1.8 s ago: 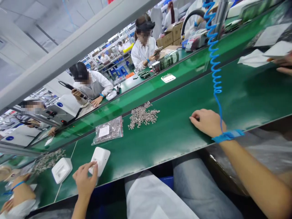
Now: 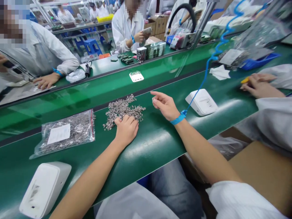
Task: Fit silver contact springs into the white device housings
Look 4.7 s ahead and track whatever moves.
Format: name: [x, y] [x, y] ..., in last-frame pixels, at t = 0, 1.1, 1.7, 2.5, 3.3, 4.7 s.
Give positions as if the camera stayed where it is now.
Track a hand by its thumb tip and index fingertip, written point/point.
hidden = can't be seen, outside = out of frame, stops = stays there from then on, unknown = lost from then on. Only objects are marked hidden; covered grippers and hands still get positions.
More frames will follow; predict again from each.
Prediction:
white device housing: [202, 102] [155, 122] [158, 138] [156, 137] [156, 137] [161, 136]
small silver contact spring: hidden [167, 115] hidden hidden hidden [154, 132]
left hand: [136, 123]/[136, 125] [164, 155]/[166, 134] [156, 154]/[154, 151] [154, 157]/[154, 150] [158, 160]/[156, 150] [159, 162]/[156, 151]
right hand: [152, 100]/[150, 97] [171, 112]/[167, 114] [154, 131]/[156, 133] [158, 136]/[155, 134] [158, 135]/[155, 135] [155, 127]/[159, 129]

